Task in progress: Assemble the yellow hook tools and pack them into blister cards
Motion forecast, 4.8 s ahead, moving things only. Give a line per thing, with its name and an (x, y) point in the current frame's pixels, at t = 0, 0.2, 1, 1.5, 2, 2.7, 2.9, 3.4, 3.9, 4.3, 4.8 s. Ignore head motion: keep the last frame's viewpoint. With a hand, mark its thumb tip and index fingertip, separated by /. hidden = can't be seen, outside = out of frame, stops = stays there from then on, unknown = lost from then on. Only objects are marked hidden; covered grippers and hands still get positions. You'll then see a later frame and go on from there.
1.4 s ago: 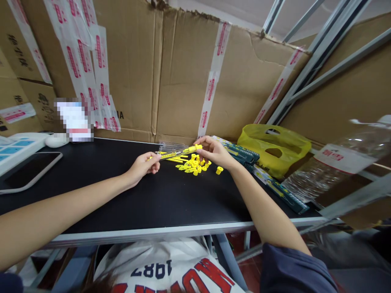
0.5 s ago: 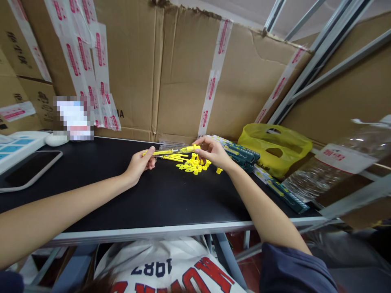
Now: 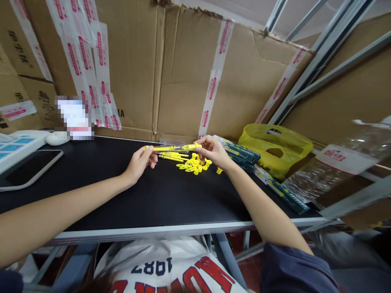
yellow hook tool: (172, 148) (171, 148) (163, 156) stops
left hand: (154, 147)/(157, 154) (154, 145)/(155, 152) (146, 151)/(136, 151) (147, 151)/(135, 151) (147, 151)/(136, 151) (147, 151)/(136, 152) (147, 151)/(136, 153) (147, 150)/(137, 149) (148, 151)/(144, 152) stops
right hand: (195, 150)/(198, 146) (194, 149)/(195, 145) (184, 166)/(187, 161) (185, 165)/(187, 161) (185, 164)/(187, 159) stops

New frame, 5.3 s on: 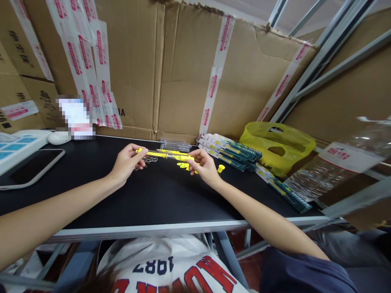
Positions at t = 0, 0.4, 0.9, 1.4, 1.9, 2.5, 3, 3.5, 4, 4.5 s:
left hand: (149, 151)/(144, 153) (148, 149)/(143, 151) (147, 150)/(140, 149) (147, 151)/(136, 150) (146, 149)/(136, 152) stops

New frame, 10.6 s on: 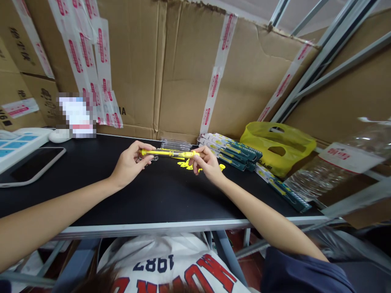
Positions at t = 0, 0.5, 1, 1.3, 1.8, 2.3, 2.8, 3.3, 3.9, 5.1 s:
left hand: (154, 158)/(151, 152) (155, 157)/(151, 151) (150, 149)/(143, 143) (147, 148)/(142, 147) (148, 149)/(144, 149) (147, 149)/(145, 149) (146, 148)/(144, 148) (147, 149)/(145, 149) (146, 148)/(144, 148) (147, 149)/(141, 149)

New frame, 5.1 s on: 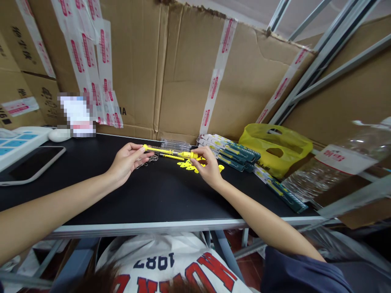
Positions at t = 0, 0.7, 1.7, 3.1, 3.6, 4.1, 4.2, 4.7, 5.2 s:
left hand: (148, 148)/(142, 149) (147, 148)/(142, 149) (146, 149)/(143, 149) (147, 149)/(144, 149) (147, 149)/(145, 148) (146, 147)/(144, 146) (146, 147)/(144, 146) (146, 146)/(146, 142) (148, 146)/(149, 140)

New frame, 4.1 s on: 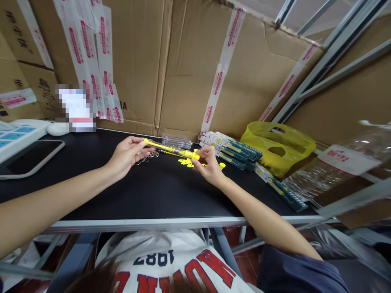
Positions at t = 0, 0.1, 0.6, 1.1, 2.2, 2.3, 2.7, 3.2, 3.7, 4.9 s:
right hand: (193, 161)/(199, 155) (192, 161)/(199, 156) (192, 161)/(196, 153) (195, 157)/(196, 151) (198, 153)/(199, 149) (197, 154)/(199, 150) (197, 156)/(198, 150) (195, 158)/(197, 152) (194, 160)/(194, 154) (188, 168)/(187, 155)

